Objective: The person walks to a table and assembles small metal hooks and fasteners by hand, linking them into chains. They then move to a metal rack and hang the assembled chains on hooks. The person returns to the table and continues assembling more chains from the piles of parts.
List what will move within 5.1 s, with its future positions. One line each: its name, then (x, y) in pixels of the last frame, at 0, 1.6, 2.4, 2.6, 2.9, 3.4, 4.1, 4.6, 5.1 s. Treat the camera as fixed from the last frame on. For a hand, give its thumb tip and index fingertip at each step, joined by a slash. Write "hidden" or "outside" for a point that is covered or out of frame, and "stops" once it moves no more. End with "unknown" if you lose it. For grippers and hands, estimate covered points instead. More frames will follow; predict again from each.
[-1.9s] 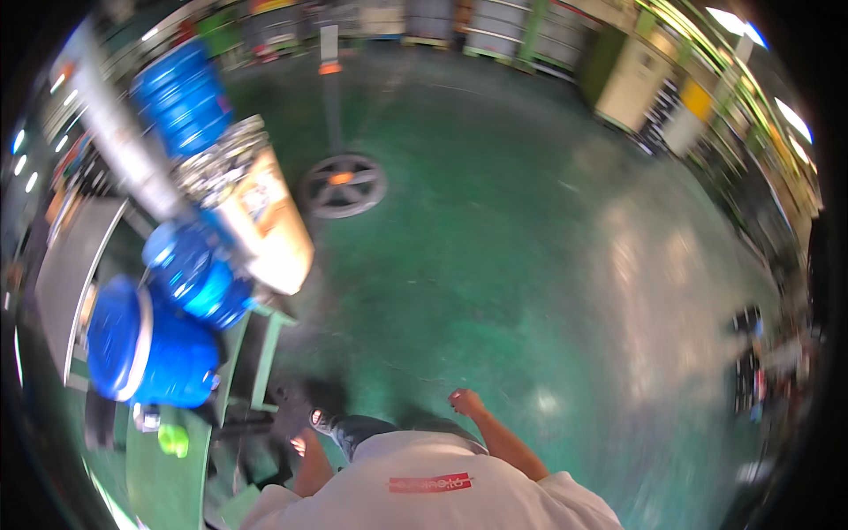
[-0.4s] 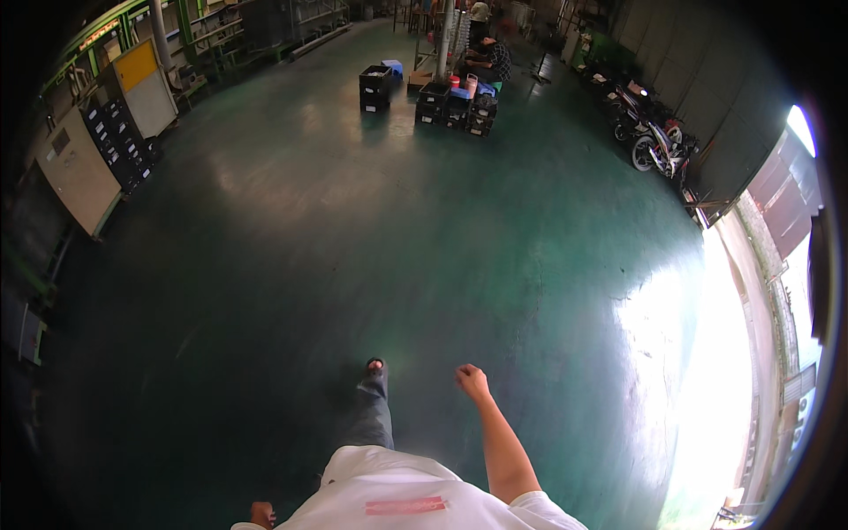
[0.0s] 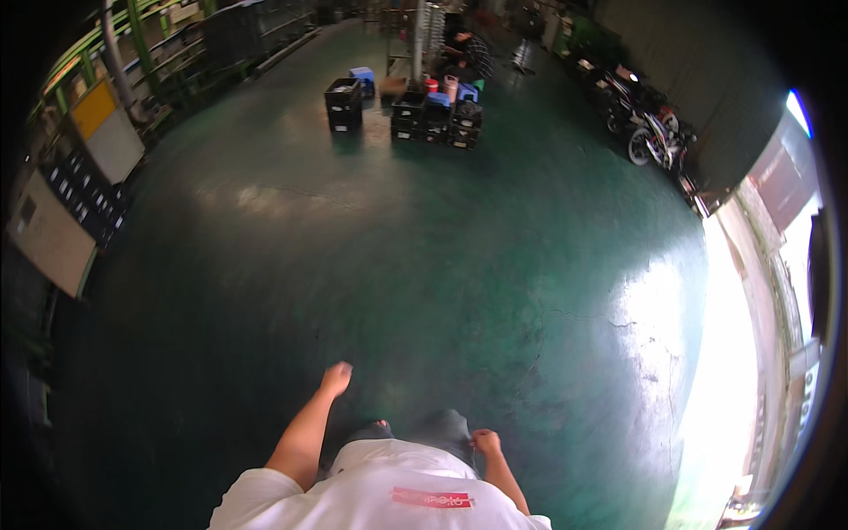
left hand: (347, 371)/(346, 370) (476, 160)/(473, 164) (522, 67)/(522, 67) (510, 92)/(508, 94) (509, 89)/(507, 92) (495, 34)/(494, 33) (479, 37)/(476, 39) stops
right hand: (473, 434)/(472, 435) (567, 161)/(567, 163) (569, 129)/(570, 131) (569, 112)/(568, 113) (552, 84)/(551, 85) (509, 59)/(509, 60) (478, 39)/(476, 40) stops

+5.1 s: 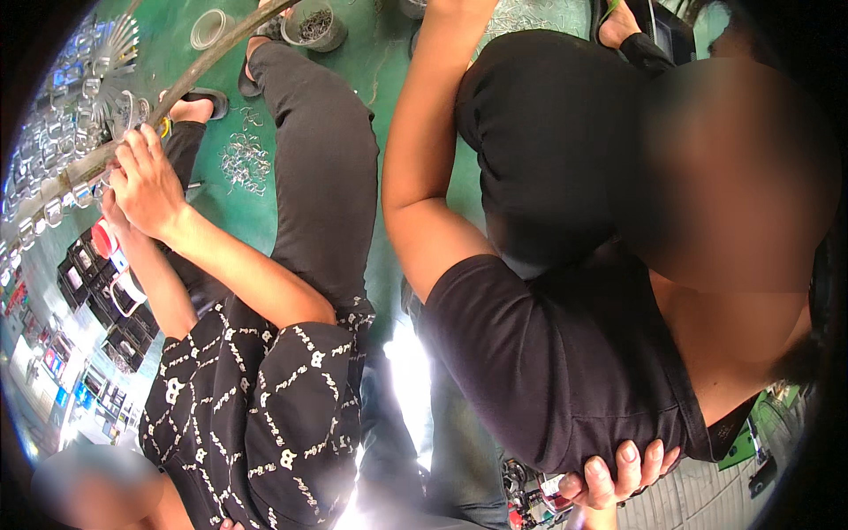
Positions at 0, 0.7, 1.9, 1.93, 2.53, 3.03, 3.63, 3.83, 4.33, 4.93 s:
left hand: (247, 518)/(221, 489) (257, 507)/(231, 478) (283, 506)/(263, 497) (283, 505)/(264, 499) (366, 454)/(363, 441) (553, 442)/(553, 432) (671, 414)/(670, 410) (674, 399)/(673, 393) (706, 362)/(705, 357) (763, 318)/(762, 312)
right hand: (573, 484)/(593, 459) (564, 463)/(575, 453) (554, 399)/(564, 394) (537, 408)/(545, 408) (469, 460)/(468, 455) (510, 461)/(510, 456) (584, 435)/(584, 432) (622, 422)/(621, 421) (707, 385)/(706, 381) (760, 323)/(757, 328)

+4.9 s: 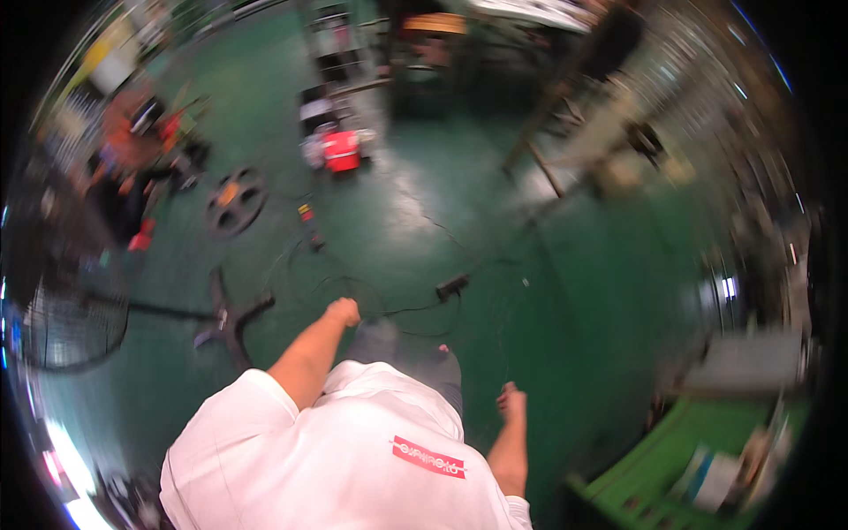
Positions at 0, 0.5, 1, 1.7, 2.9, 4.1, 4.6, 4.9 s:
left hand: (356, 316)/(357, 310) (361, 265)/(354, 266) (451, 53)/(454, 55) (474, 11)/(475, 14) (522, 13)/(521, 13) outside stops
right hand: (507, 382)/(501, 396) (508, 165)/(506, 169) (504, 129)/(502, 133) (514, 37)/(513, 39) (534, 15)/(534, 18) outside (532, 6)/(535, 2) (536, 7)/(536, 5)

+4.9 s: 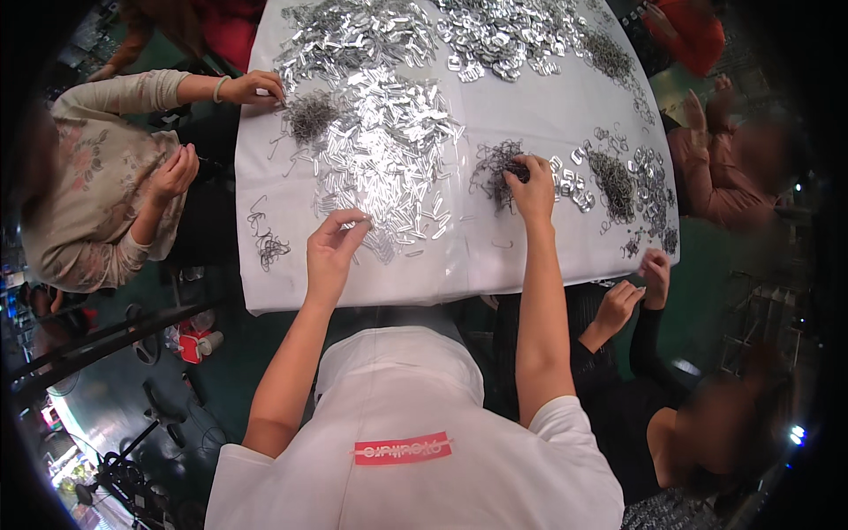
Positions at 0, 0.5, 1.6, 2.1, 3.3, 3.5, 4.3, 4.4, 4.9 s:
chain of small metal hooks and fasteners: (362, 223) (370, 224) (390, 263) (424, 286) (487, 262) (479, 261) (441, 217) (431, 211) (429, 226)
left hand: (365, 227)/(366, 217) (373, 232)/(373, 222) (393, 270)/(393, 261) (422, 291)/(424, 283) (456, 215)/(466, 204) (466, 212)/(471, 198) (439, 222)/(442, 209) (427, 219)/(430, 205) (425, 236)/(422, 217)
right hand: (507, 174)/(515, 160) (472, 166)/(474, 152) (464, 199)/(460, 200) (454, 285)/(452, 282) (494, 264)/(494, 262) (484, 261)/(485, 259) (483, 192)/(486, 192) (479, 173)/(485, 176) (479, 199)/(478, 202)

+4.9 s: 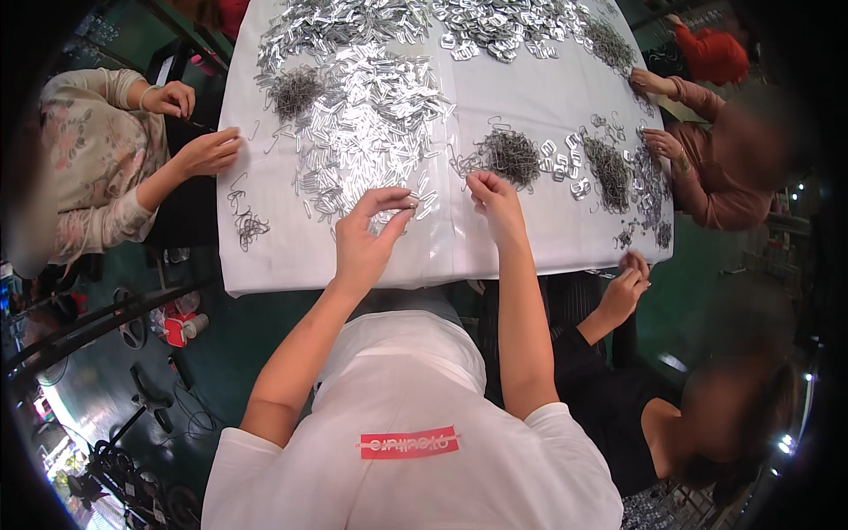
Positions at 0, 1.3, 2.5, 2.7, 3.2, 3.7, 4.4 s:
chain of small metal hooks and fasteners: (412, 204) (473, 214) (449, 198) (437, 183) (417, 191) (458, 219) (468, 210)
left hand: (407, 214)/(404, 194) (419, 178)/(415, 171) (446, 198)/(447, 187) (431, 185)/(431, 172) (413, 197)/(416, 185) (445, 222)/(450, 207) (423, 185)/(420, 177)
right hand: (467, 179)/(466, 182) (482, 215)/(488, 214) (468, 201)/(470, 194) (467, 173)/(469, 170) (456, 185)/(453, 189) (475, 210)/(475, 211) (490, 207)/(493, 207)

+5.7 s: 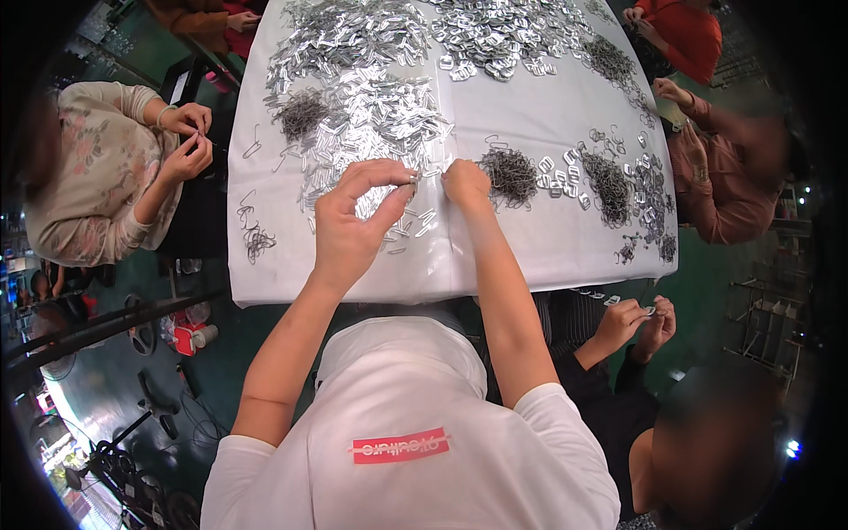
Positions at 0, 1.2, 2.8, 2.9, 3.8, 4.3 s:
chain of small metal hooks and fasteners: (412, 180) (466, 220) (456, 175) (454, 174) (470, 212) (491, 236)
left hand: (406, 196)/(409, 180) (427, 211)/(426, 204) (453, 176)/(459, 161) (450, 175)/(456, 160) (460, 219)/(475, 194) (430, 214)/(430, 209)
right hand: (446, 173)/(454, 173) (484, 213)/(491, 207) (494, 211)/(499, 211) (492, 208)/(498, 208) (486, 212)/(488, 207) (522, 231)/(526, 227)

